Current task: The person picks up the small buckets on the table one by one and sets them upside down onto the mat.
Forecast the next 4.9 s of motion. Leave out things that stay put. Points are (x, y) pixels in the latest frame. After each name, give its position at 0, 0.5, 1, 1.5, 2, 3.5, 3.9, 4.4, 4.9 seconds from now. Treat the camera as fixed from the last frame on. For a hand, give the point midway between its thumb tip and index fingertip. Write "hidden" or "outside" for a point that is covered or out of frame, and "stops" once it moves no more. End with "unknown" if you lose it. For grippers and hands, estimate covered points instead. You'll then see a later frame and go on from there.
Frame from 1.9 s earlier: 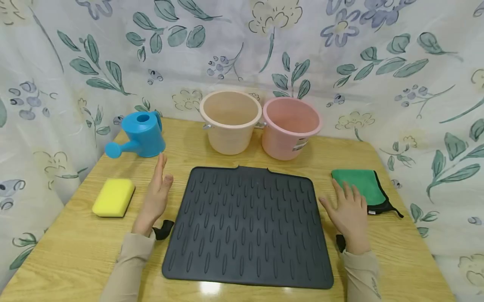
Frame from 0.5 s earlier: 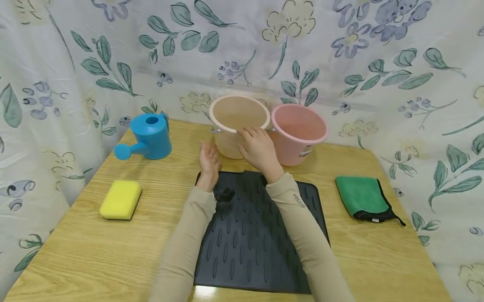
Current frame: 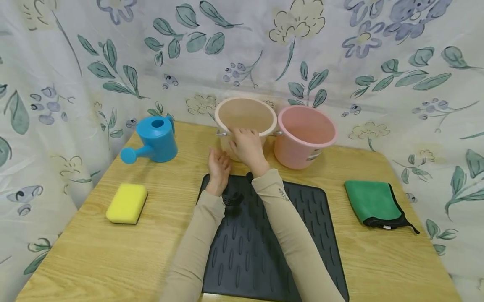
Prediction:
beige plastic bucket: (245, 129) (246, 129) (247, 125) (248, 129) (249, 126) (239, 122) (237, 129) (236, 144) (230, 165)
left hand: (210, 148) (213, 149) (215, 147) (215, 142) (212, 139) (203, 132) (219, 133) (245, 149) (257, 170)
right hand: (226, 134) (227, 132) (230, 128) (232, 130) (236, 130) (274, 130) (276, 139) (273, 160) (254, 194)

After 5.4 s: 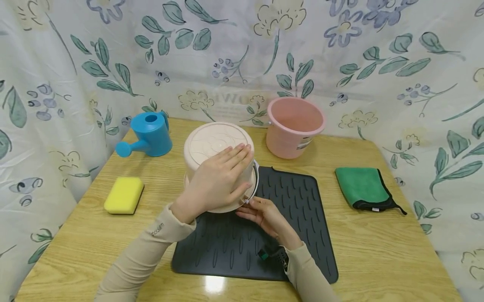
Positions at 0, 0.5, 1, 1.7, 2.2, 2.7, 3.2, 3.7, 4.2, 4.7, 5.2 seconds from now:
beige plastic bucket: (220, 167) (222, 179) (223, 186) (221, 189) stops
left hand: (247, 168) (247, 178) (247, 185) (244, 196) (245, 197) (273, 186) (284, 161) (277, 151) (271, 146) stops
right hand: (239, 199) (240, 213) (238, 222) (248, 228) (262, 221) (275, 210) (291, 188) (303, 162) (294, 140) (287, 134) (283, 131)

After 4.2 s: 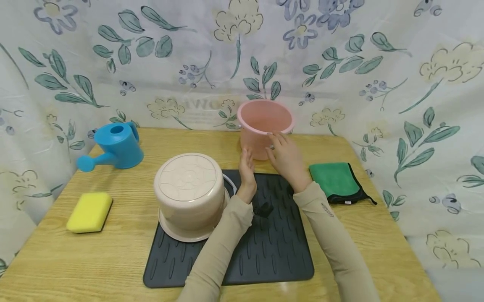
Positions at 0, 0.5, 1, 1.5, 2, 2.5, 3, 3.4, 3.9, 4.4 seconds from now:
pink plastic bucket: (265, 129) (265, 129) (264, 129) (266, 129) (267, 129) (276, 131) (278, 131) (275, 133) (279, 132) (280, 138)
left hand: (241, 148) (239, 148) (241, 147) (241, 146) (242, 145) (246, 140) (245, 137) (242, 134) (246, 127) (257, 120)
right hand: (262, 140) (255, 136) (252, 132) (254, 134) (258, 134) (278, 135) (285, 135) (292, 131) (299, 136) (304, 144)

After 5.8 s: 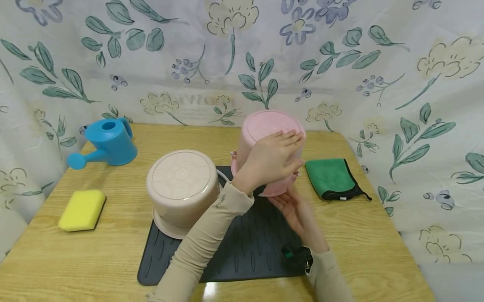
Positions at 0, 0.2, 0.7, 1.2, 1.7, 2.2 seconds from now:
pink plastic bucket: (270, 152) (268, 157) (263, 171) (263, 175) stops
left hand: (300, 149) (299, 153) (293, 161) (292, 167) (291, 176) (291, 181)
right hand: (278, 183) (275, 189) (274, 200) (276, 209) (274, 220) (277, 222)

